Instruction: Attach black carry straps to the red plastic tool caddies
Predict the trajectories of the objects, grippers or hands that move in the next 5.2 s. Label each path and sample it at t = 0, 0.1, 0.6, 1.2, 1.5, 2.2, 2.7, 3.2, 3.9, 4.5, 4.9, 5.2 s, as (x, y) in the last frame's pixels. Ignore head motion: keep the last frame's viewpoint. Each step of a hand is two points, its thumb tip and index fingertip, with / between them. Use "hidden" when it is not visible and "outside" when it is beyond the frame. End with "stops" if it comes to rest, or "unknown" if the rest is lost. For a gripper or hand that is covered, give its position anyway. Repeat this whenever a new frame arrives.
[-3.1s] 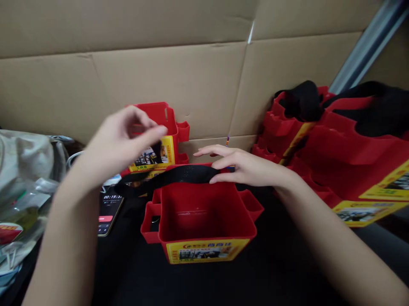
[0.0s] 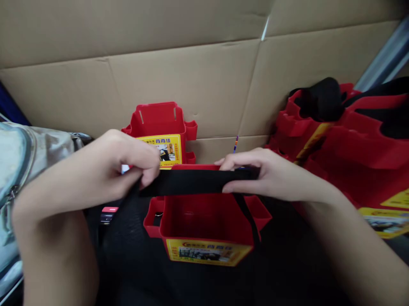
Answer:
red plastic tool caddy: (204, 217) (204, 217) (204, 217) (204, 214) (209, 221) (208, 221) (207, 220) (210, 228) (204, 226) (204, 230) (192, 235) (192, 235)
black carry strap with metal rings: (192, 181) (188, 176) (196, 171) (231, 236) (228, 250) (221, 253) (223, 253) (229, 259) (225, 249) (220, 150) (203, 162) (196, 212)
left hand: (136, 170)/(138, 190) (134, 166)/(140, 187) (179, 180)/(184, 171) (176, 159)/(170, 162) (173, 177)/(172, 166) (173, 179)/(175, 175) (178, 175)/(179, 171) (181, 178)/(177, 177) (169, 180)/(167, 184) (169, 183)/(166, 190) (193, 160)/(184, 161) (197, 162)/(191, 173)
right hand: (223, 186)/(222, 181) (227, 171)/(222, 168) (219, 164)/(213, 164) (215, 166)/(204, 166) (217, 168)/(207, 170) (215, 169)/(203, 171) (215, 169)/(203, 171) (185, 180)/(182, 183) unknown

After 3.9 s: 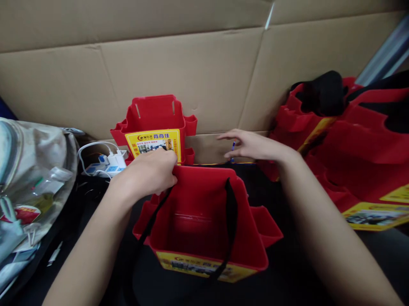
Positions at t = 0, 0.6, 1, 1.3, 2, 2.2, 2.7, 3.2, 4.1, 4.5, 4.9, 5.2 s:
red plastic tool caddy: (204, 224) (204, 227) (193, 232) stops
black carry strap with metal rings: (227, 247) (219, 146) (203, 158) (196, 209) (193, 209) (194, 207) (194, 192) (190, 194) (198, 160) (216, 160) (185, 158) (183, 155)
left hand: (168, 177)/(166, 181) (168, 180)/(165, 187) (193, 155)/(184, 157) (197, 158)/(191, 170) (157, 185)/(162, 179) (154, 181)/(156, 181) (150, 167)/(150, 171) (190, 168)/(191, 177) (179, 163)/(180, 171) unknown

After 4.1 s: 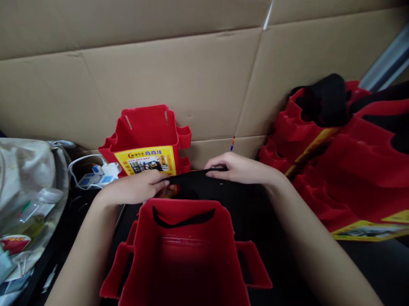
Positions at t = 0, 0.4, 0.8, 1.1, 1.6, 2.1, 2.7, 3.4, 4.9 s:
red plastic tool caddy: (185, 255) (185, 255) (185, 255) (185, 255) (185, 255) (185, 255) (185, 255) (192, 268) (198, 270)
black carry strap with metal rings: (192, 177) (211, 175) (178, 176) (176, 173) (179, 182) (184, 190) (202, 184) (180, 225) (185, 225)
right hand: (206, 174)/(204, 178) (227, 166)/(223, 169) (184, 176)/(183, 171) (210, 169)/(210, 173) (185, 191)/(187, 187) unknown

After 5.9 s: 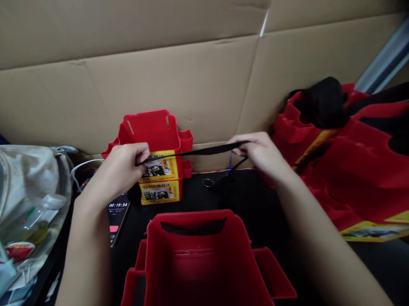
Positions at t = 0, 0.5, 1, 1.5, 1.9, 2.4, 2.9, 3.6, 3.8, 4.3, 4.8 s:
black carry strap with metal rings: (201, 151) (196, 152) (180, 177) (185, 180) (201, 162) (186, 169) (195, 182) (182, 138) (205, 157) (178, 163) (140, 131)
left hand: (140, 165)/(135, 161) (151, 192)/(143, 184) (163, 180)/(170, 175) (161, 188)/(165, 187) (167, 194)/(170, 182) (162, 173)/(165, 180) (200, 190)/(197, 184) (186, 151)/(177, 168) (203, 172)/(194, 168) (175, 145)/(162, 149) (115, 122)/(90, 139)
right hand: (244, 149)/(229, 150) (247, 147)/(235, 143) (191, 194)/(179, 164) (201, 174)/(200, 175) (221, 152)/(216, 152) (211, 169)/(209, 169) (191, 184)/(187, 187) (215, 149)/(209, 147) (216, 143)/(205, 137) (222, 192)/(202, 177) (197, 188)/(188, 191)

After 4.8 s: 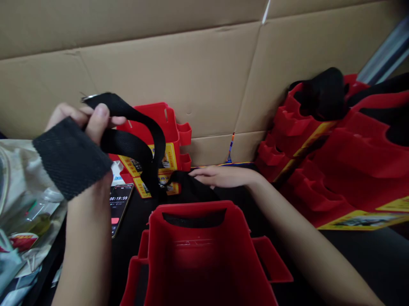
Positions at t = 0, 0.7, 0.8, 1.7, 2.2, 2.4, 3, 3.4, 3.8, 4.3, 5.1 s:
black carry strap with metal rings: (137, 123) (151, 137) (151, 150) (187, 179) (193, 167) (193, 161) (184, 153) (189, 171) (192, 173) (197, 169) (198, 175)
left hand: (112, 113)/(87, 131) (126, 117)/(99, 133) (147, 126)/(124, 137) (194, 177)/(186, 179) (199, 165)/(187, 172) (186, 157)/(180, 161) (176, 152)/(170, 155) (192, 175)/(185, 160) (198, 172)/(201, 163) (199, 170)/(196, 161) (196, 182)/(185, 179)

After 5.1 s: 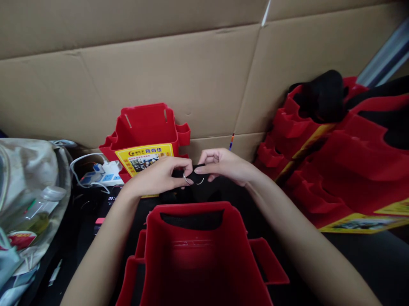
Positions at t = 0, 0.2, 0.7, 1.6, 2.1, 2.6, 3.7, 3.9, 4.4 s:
black carry strap with metal rings: (196, 176) (197, 176) (197, 171) (201, 169) (197, 170) (198, 167) (199, 171) (197, 166) (197, 164)
left hand: (194, 183)/(183, 179) (195, 182)/(187, 179) (197, 177)/(188, 175) (199, 182)/(190, 180) (197, 181)/(190, 178) (195, 173)/(199, 162) (197, 174)/(199, 167) (195, 171)/(199, 165) (202, 175)/(199, 162)
right hand: (195, 171)/(200, 166) (198, 175)/(196, 166) (200, 171)/(192, 168) (207, 166)/(201, 167) (200, 169)/(199, 171) (198, 171)/(189, 158) (200, 172)/(196, 160) (197, 169)/(188, 163) (195, 164)/(198, 165)

